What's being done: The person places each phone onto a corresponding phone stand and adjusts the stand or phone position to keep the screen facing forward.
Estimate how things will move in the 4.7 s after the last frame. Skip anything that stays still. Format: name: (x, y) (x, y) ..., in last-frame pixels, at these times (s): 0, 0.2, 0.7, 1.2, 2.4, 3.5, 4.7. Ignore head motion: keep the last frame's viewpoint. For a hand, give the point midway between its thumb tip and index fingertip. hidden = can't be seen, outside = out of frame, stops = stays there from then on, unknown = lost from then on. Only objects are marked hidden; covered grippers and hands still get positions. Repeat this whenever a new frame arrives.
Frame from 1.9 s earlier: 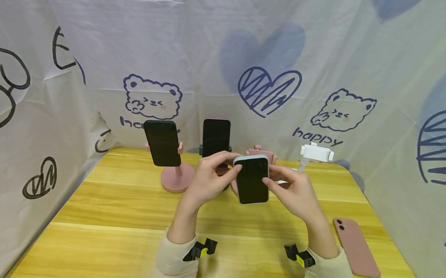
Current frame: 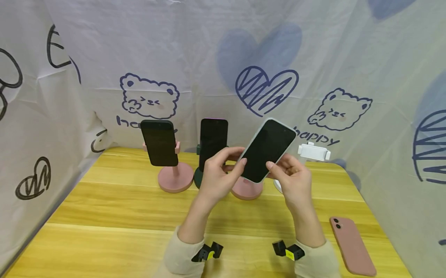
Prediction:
phone in pale blue case: (267, 151) (269, 143) (279, 128) (282, 129) (272, 134) stops
left hand: (243, 156) (240, 149) (241, 146) (245, 150) (245, 153) (244, 153) (242, 152)
right hand: (265, 158) (267, 152) (274, 137) (278, 136) (269, 141) stops

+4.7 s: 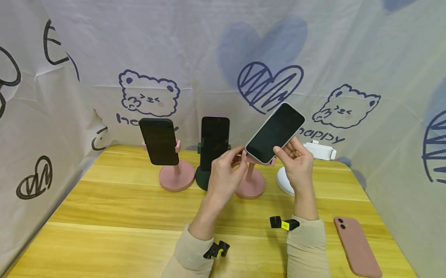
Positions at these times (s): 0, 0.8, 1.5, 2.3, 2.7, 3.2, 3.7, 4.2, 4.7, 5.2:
phone in pale blue case: (275, 134) (272, 136) (267, 136) (266, 135) (265, 134) (262, 135) (262, 135) (261, 137) stops
right hand: (273, 139) (272, 141) (268, 142) (282, 123) (279, 118) (272, 116) (273, 117) (272, 119) (272, 120) (272, 123)

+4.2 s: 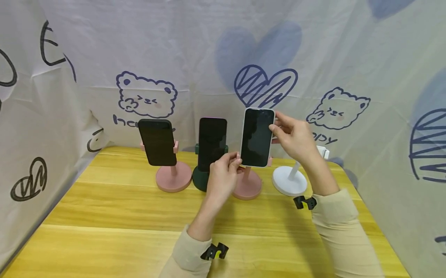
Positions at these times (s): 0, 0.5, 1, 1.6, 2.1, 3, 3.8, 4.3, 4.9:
phone in pale blue case: (257, 137) (257, 139) (257, 140) (257, 144) (257, 147) (256, 152) stops
right hand: (268, 120) (268, 121) (268, 124) (268, 128) (268, 131) (267, 136) (268, 139) (268, 138) (289, 139)

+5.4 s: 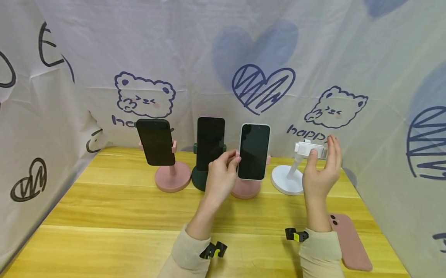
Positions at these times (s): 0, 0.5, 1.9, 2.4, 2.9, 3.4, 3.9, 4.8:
white phone stand: (296, 164) (297, 164) (294, 173) (293, 173) (294, 172) (299, 169) stops
left hand: (236, 154) (236, 154) (237, 151) (241, 148) (283, 158) (286, 152) stops
right hand: (315, 142) (320, 145) (310, 155) (309, 157) (309, 157) (309, 158) (310, 159) (311, 162)

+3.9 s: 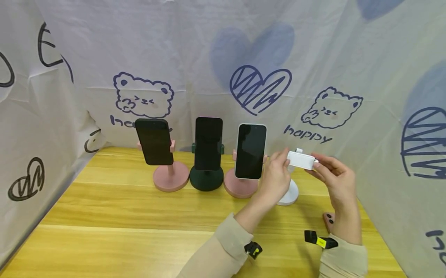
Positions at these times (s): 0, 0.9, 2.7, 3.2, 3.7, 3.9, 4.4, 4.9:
phone in pink case: (329, 221) (329, 221) (329, 221) (332, 231) (334, 240) (331, 235) (324, 219) (318, 209)
white phone stand: (293, 168) (295, 170) (284, 172) (285, 171) (284, 171) (284, 172) (286, 173) (292, 169)
right hand: (306, 158) (307, 161) (323, 217) unknown

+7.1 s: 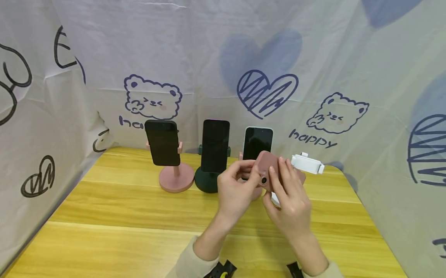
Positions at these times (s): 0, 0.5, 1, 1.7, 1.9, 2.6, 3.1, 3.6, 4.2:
phone in pink case: (277, 173) (271, 169) (272, 167) (278, 169) (277, 171) (274, 172) (270, 165) (269, 165) (280, 161)
right hand: (267, 176) (265, 169) (271, 169) (272, 167) (271, 170) (270, 171) (271, 168) (267, 172) (277, 169)

